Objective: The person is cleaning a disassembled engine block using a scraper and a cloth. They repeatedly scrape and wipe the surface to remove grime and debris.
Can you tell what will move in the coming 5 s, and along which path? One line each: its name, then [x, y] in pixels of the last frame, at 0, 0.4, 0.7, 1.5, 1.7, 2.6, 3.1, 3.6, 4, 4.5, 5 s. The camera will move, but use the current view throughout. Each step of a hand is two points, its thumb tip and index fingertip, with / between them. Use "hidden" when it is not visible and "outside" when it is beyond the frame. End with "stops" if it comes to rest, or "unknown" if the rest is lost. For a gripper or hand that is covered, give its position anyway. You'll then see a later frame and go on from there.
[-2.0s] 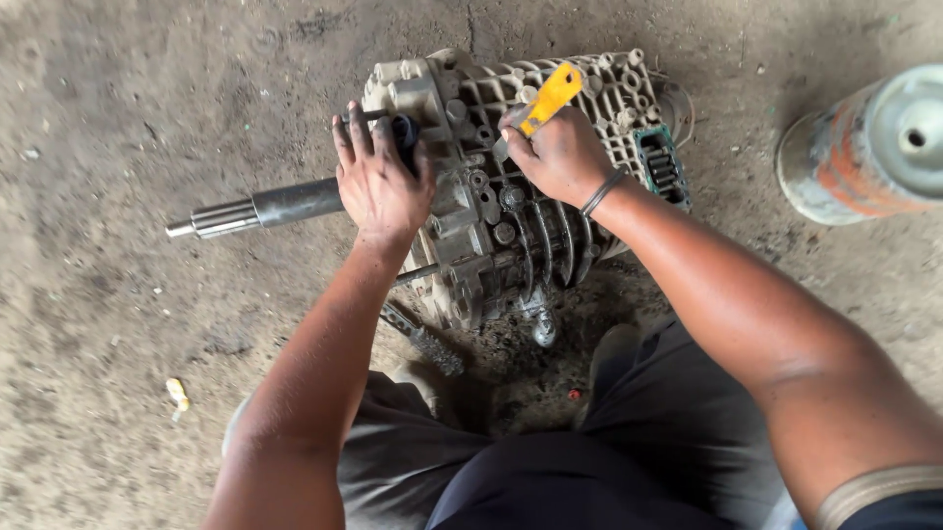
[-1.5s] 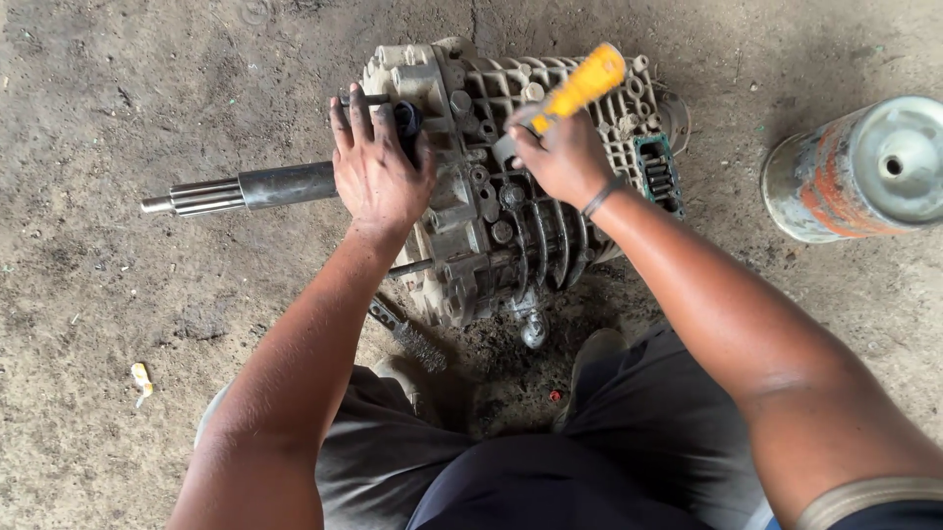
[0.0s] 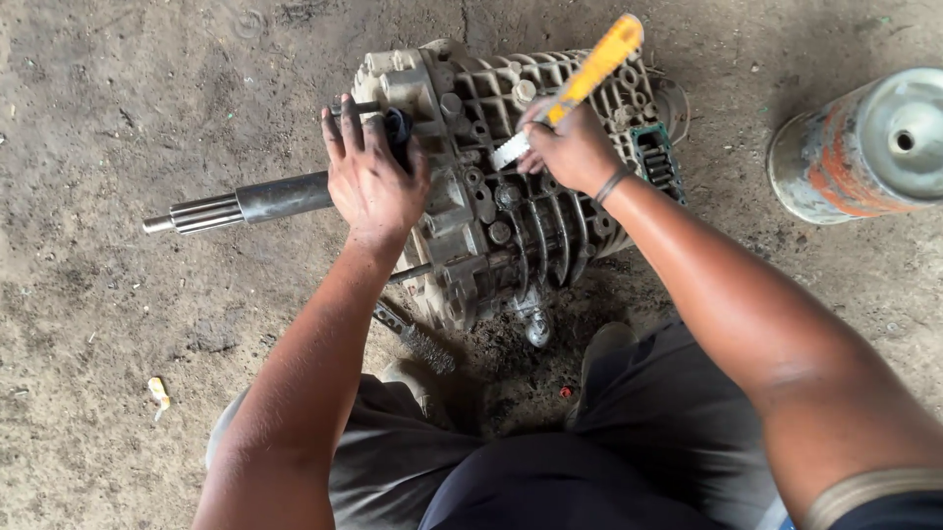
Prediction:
yellow hacksaw-blade scraper: [566, 97] [570, 131] [563, 114] [523, 155] [553, 100] [569, 105] [570, 118] [556, 99] [577, 80] [529, 98] [560, 85]
right hand: [528, 128]/[524, 132] [529, 144]/[525, 139] [518, 127]/[510, 133] [487, 176]/[483, 179] [510, 130]/[504, 130] [530, 127]/[525, 129] [528, 126]/[522, 129] [517, 122]/[513, 122] [532, 101]/[526, 102] [511, 120]/[508, 120] [518, 111]/[511, 109]

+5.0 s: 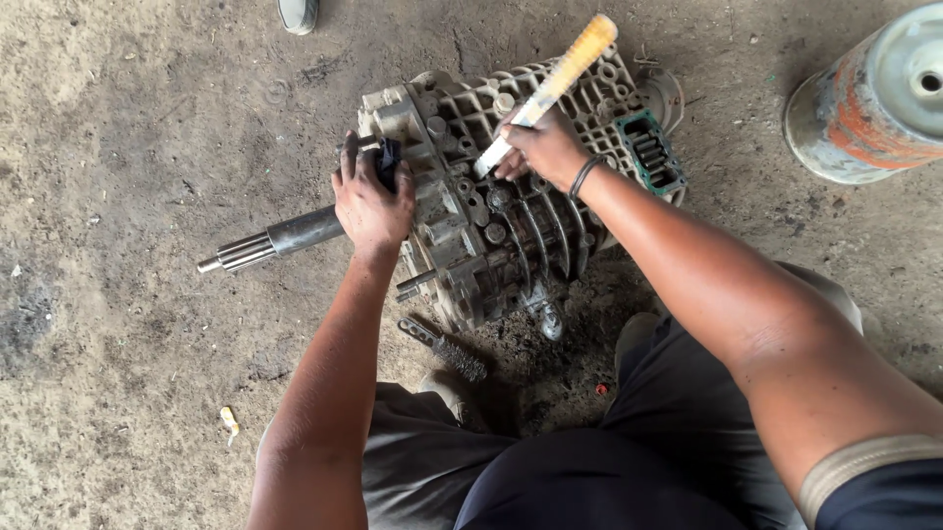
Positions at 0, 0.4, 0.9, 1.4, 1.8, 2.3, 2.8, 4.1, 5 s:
yellow hacksaw-blade scraper: [542, 100] [532, 96] [539, 82] [553, 109] [546, 106] [551, 110] [528, 87] [540, 61] [512, 97]
left hand: [397, 168]/[361, 143] [398, 171]/[363, 143] [398, 168]/[362, 141] [399, 171]/[364, 147] [398, 171]/[359, 146] [399, 172]/[363, 144] [402, 169]/[370, 145] [427, 167]/[419, 161] [471, 175]/[474, 163]
right hand: [505, 129]/[499, 127] [506, 127]/[505, 127] [502, 117]/[500, 119] [514, 133]/[508, 131] [510, 129]/[506, 131] [512, 127]/[510, 127] [506, 104]/[504, 110] [492, 143]/[501, 135] [485, 137]/[496, 141]

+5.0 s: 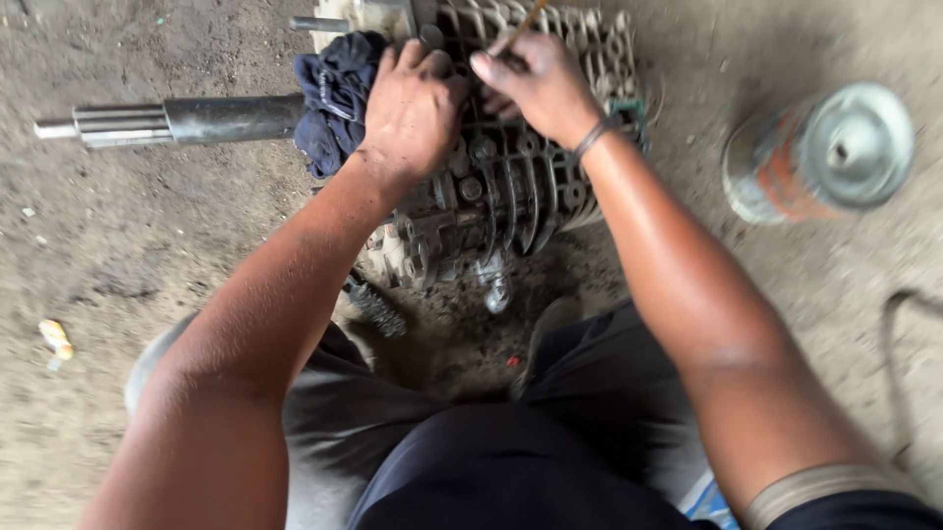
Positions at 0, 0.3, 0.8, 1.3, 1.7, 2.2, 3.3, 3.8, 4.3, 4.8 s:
yellow hacksaw-blade scraper: [519, 29] [499, 51] [481, 64] [471, 48] [476, 15] outside [489, 78] [517, 77] [590, 81] [581, 101]
left hand: [449, 109]/[454, 96] [459, 110]/[456, 94] [448, 107]/[453, 106] [444, 107]/[452, 101] [446, 106]/[442, 104] [461, 100]/[456, 95] [434, 102]/[406, 101] [401, 101]/[397, 108] [345, 49]/[326, 3] [395, 78]/[337, 1]
right hand: [478, 68]/[486, 77] [476, 73]/[485, 79] [464, 69]/[472, 80] [456, 66]/[480, 90] [455, 50]/[473, 81] [469, 27]/[477, 66] [510, 85]/[507, 97] [558, 80]/[554, 95] [566, 80]/[550, 75] [574, 103]/[529, 77]

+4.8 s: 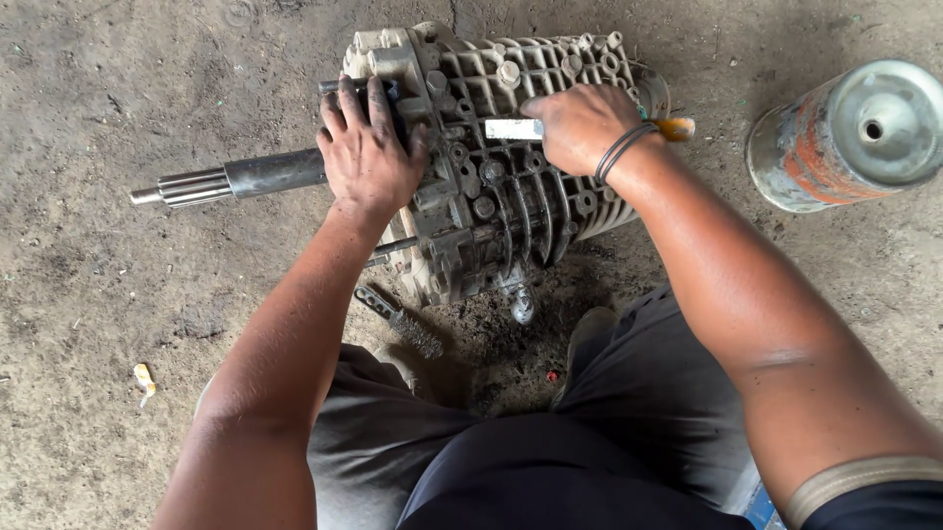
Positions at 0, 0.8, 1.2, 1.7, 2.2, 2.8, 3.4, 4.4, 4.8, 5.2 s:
yellow hacksaw-blade scraper: [586, 130] [591, 155] [517, 150] [497, 140] [570, 56] [495, 107] [497, 141] [566, 76] [599, 97] [534, 127]
left hand: [418, 130]/[367, 74] [413, 123]/[357, 68] [412, 120]/[356, 63] [400, 115]/[342, 60] [403, 110]/[341, 59] [383, 98]/[361, 63] [447, 128]/[423, 92] [387, 83]/[374, 84] [396, 118]/[375, 106] [422, 117]/[375, 51]
right hand: [579, 133]/[538, 114] [537, 146]/[550, 164] [532, 157]/[535, 183] [504, 156]/[500, 133] [555, 76]/[571, 51] [512, 132]/[506, 89] [502, 161]/[495, 120] [575, 99]/[571, 55] [588, 109]/[592, 79] [567, 138]/[542, 131]

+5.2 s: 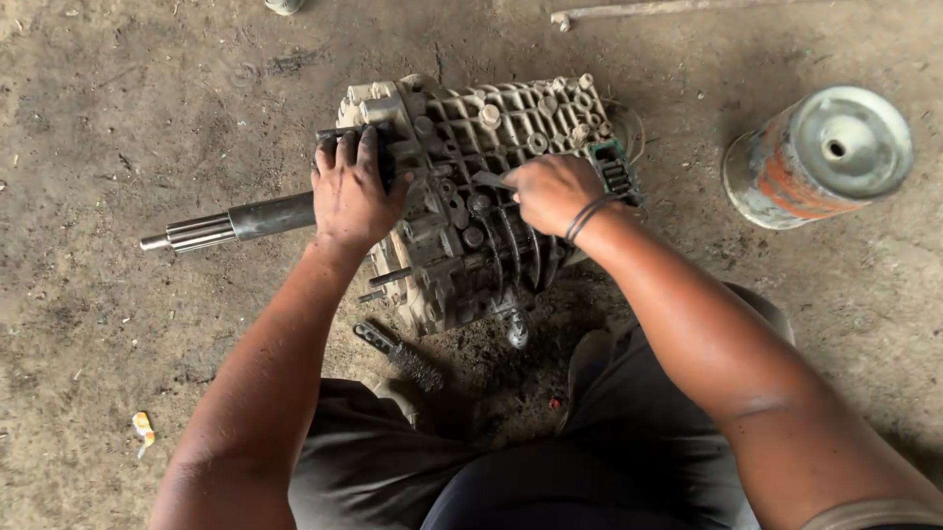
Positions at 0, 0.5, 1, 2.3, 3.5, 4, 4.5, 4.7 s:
yellow hacksaw-blade scraper: [508, 183] [489, 203] [486, 189] [507, 164] [589, 137] [563, 148] [599, 122] [576, 140]
left hand: [407, 178]/[364, 125] [403, 184]/[361, 145] [403, 178]/[360, 139] [400, 180]/[369, 126] [404, 158]/[374, 137] stops
right hand: [538, 192]/[516, 186] [511, 219]/[497, 217] [490, 201]/[484, 181] [502, 170]/[508, 152] [530, 138]/[547, 148] [507, 141]/[527, 148] [519, 129]/[552, 145] [510, 133]/[532, 146]

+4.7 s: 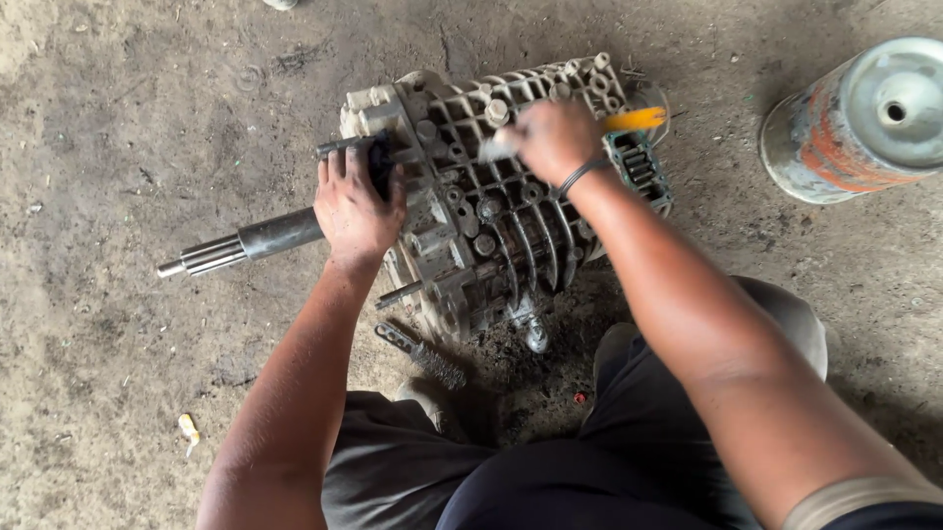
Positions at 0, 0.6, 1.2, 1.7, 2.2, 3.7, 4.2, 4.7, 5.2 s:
yellow hacksaw-blade scraper: [575, 132] [569, 138] [594, 154] [575, 105] [572, 89] [612, 69] [555, 142] [614, 108] [537, 170]
left hand: [392, 171]/[364, 148] [390, 167]/[360, 146] [390, 158]/[358, 138] [386, 153]/[354, 134] [387, 155]/[356, 134] [383, 164]/[350, 135] [384, 156]/[353, 138] stops
right hand: [504, 129]/[528, 141] [501, 128]/[532, 147] [561, 149]/[537, 137] [504, 138]/[516, 120] [507, 146]/[532, 133] [514, 164]/[531, 163] [507, 168]/[531, 165] [490, 162]/[535, 156] [509, 166]/[549, 189]

